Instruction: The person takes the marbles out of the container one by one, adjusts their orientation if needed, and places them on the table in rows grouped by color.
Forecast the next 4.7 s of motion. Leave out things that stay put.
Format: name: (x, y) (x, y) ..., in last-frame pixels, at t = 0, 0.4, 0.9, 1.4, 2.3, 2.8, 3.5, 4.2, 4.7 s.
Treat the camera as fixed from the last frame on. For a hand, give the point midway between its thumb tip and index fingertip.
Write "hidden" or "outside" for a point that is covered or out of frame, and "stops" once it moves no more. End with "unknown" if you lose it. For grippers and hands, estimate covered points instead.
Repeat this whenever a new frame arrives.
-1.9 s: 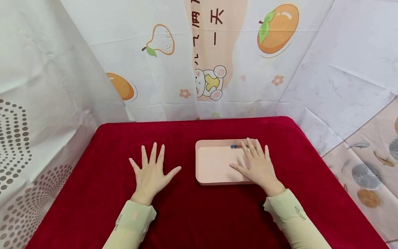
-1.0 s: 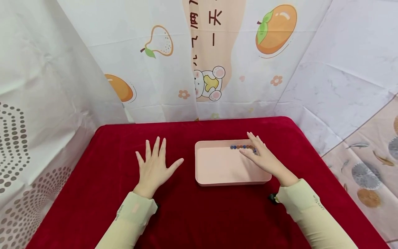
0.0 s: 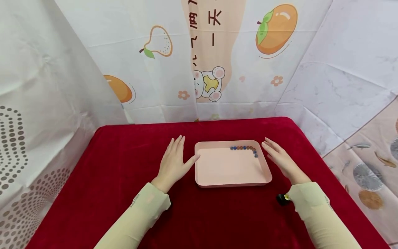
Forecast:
left hand: (189, 146) (197, 144) (208, 143) (217, 140) (224, 142) (224, 143) (226, 145) (230, 148) (232, 149)
right hand: (265, 142) (266, 147) (262, 154) (260, 160) stops

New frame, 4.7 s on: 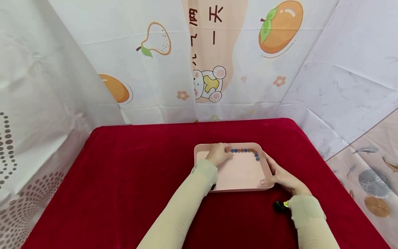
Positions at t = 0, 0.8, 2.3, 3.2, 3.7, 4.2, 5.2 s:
blue marble: (233, 151) (234, 154) hidden (232, 142) (220, 139) (201, 139) (180, 154)
left hand: (233, 151) (234, 154) (236, 159) (233, 143) (223, 139) (203, 140) (180, 156)

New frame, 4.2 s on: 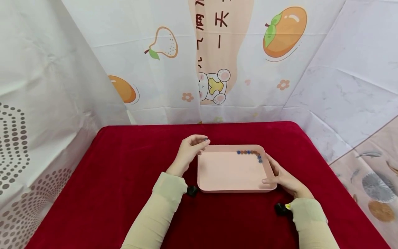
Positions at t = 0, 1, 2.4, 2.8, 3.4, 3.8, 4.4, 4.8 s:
blue marble: (205, 140) (184, 154) (185, 162) stops
left hand: (207, 140) (184, 156) (186, 164) (185, 165) (185, 165) (186, 164) (190, 157) (196, 147)

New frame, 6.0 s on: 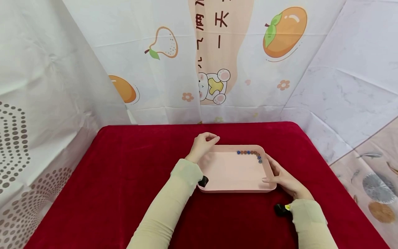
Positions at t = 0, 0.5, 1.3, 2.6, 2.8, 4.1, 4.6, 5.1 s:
blue marble: (239, 152) (239, 152) (239, 152) (239, 152) (239, 152) (238, 153) (236, 147) (230, 146)
left hand: (218, 138) (226, 146) (235, 148) (240, 154) (241, 154) (239, 157) (238, 151) (232, 150)

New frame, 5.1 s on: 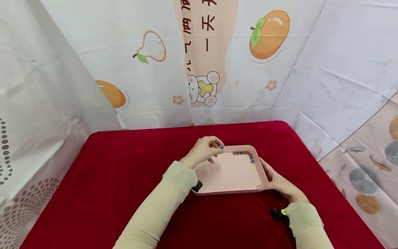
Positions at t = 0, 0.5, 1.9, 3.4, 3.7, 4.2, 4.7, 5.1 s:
blue marble: (221, 147) (210, 145) (178, 153) (173, 165) stops
left hand: (223, 150) (211, 148) (177, 154) (172, 166) stops

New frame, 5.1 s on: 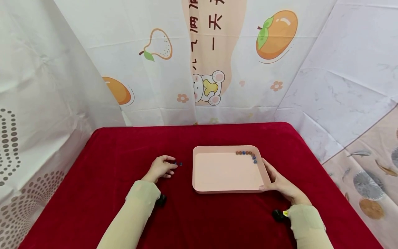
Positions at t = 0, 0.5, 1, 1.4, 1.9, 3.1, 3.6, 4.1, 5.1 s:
left hand: (174, 163) (173, 163) (176, 160) (180, 159) (184, 155) (202, 142) (209, 141) (216, 141) (228, 148)

